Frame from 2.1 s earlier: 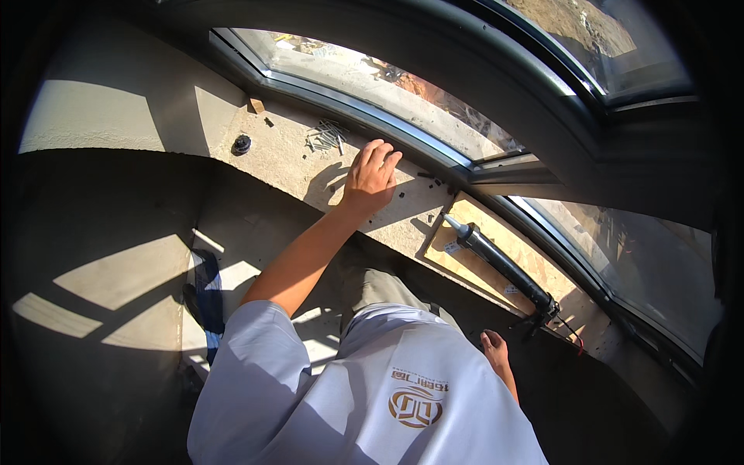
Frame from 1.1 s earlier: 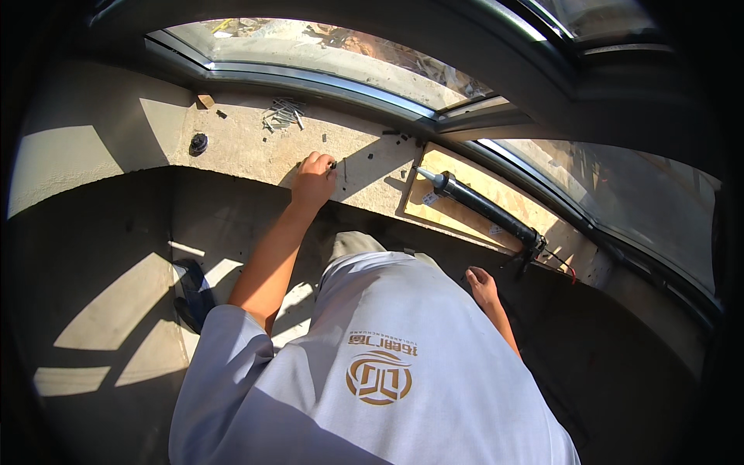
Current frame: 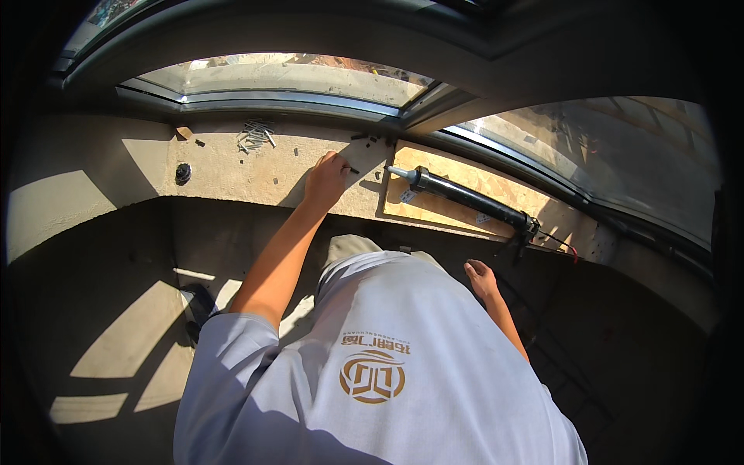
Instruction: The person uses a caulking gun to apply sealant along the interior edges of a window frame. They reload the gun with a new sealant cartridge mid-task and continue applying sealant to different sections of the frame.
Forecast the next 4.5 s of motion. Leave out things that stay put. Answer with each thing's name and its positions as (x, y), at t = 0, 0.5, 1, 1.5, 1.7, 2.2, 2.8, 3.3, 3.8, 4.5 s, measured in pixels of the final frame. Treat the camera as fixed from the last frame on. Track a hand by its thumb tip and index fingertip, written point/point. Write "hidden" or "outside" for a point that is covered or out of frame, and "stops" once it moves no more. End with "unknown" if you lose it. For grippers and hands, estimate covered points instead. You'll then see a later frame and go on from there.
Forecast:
left hand: (347, 171)/(346, 164) (350, 167)/(347, 161) (274, 114)/(273, 110) (278, 101)/(277, 100) (293, 103)/(289, 103) (294, 102)/(288, 102) (272, 103)/(271, 102) (284, 104)/(278, 103) (286, 107)/(281, 101) (280, 113)/(284, 116)

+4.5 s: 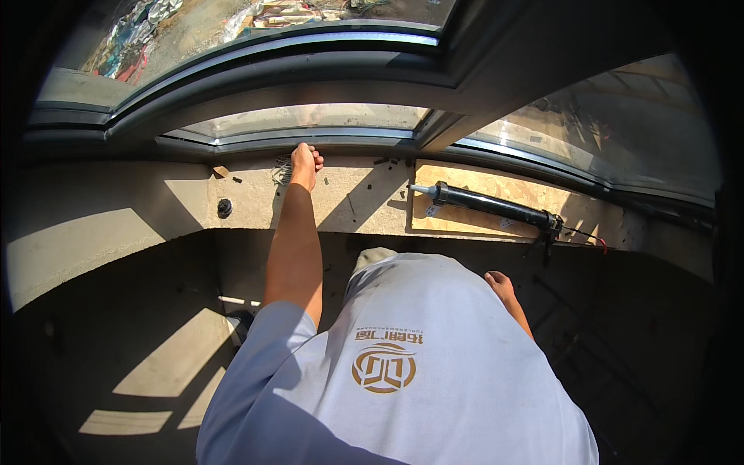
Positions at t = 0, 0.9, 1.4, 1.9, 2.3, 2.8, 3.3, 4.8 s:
black caulking gun: (493, 206) (493, 206) (491, 205) (490, 203) (488, 201) (484, 198) (479, 194) (363, 260)
left hand: (307, 147)/(311, 149) (332, 147)/(317, 154) (330, 153)/(331, 151) (298, 101)/(294, 88) (301, 101)/(297, 88) (215, 124)/(218, 98) (293, 179)/(297, 179) (327, 245)/(342, 251)
right hand: (485, 274)/(487, 274) (491, 272)/(494, 271) (530, 222)/(535, 213) (523, 228)/(527, 221) (515, 223)/(524, 203) (516, 226)/(527, 203) (515, 220)/(522, 201) (439, 334)/(474, 321)

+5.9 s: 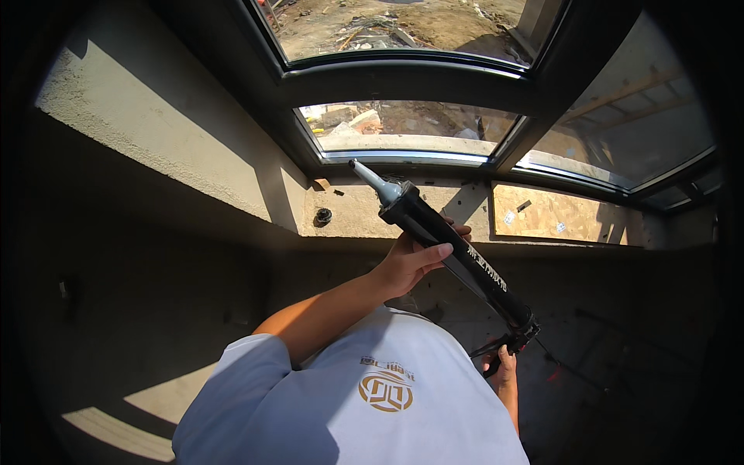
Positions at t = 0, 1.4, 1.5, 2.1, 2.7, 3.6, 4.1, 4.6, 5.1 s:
black caulking gun: (465, 263) (391, 182) (390, 181) (384, 173) (382, 173) (379, 190) (378, 201) (374, 208) (380, 214)
left hand: (448, 244)/(455, 222) (360, 159)/(375, 154) (359, 157)/(374, 154) (354, 149)/(366, 150) (351, 150)/(364, 149) (350, 160)/(366, 162) (349, 173)/(364, 174) (345, 182)/(358, 180) (352, 187)/(365, 187)
right hand: (503, 348)/(491, 343) (445, 295)/(442, 279) (445, 294)/(441, 278) (436, 282)/(426, 275) (451, 282)/(424, 282) (452, 289)/(429, 302) (445, 292)/(427, 308) (436, 294)/(422, 309) (439, 294)/(426, 309)

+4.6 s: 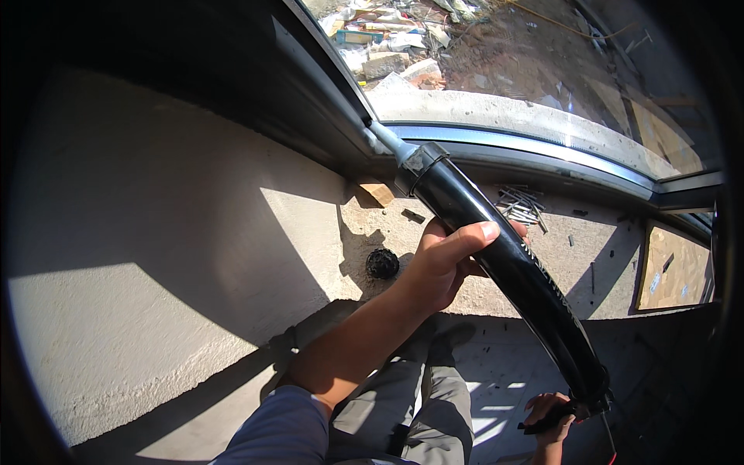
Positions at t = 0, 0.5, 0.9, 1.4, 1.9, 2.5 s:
black caulking gun: (517, 270) (517, 273) (543, 318) (486, 371) (503, 394) (621, 380)
left hand: (489, 231)/(504, 217) (487, 227)/(503, 220) (490, 205)/(495, 215) (426, 185)/(457, 195) (453, 187)/(494, 200) (573, 202)/(596, 216)
right hand: (573, 419)/(540, 418) (572, 409)/(542, 410) outside/(552, 425) outside outside unknown

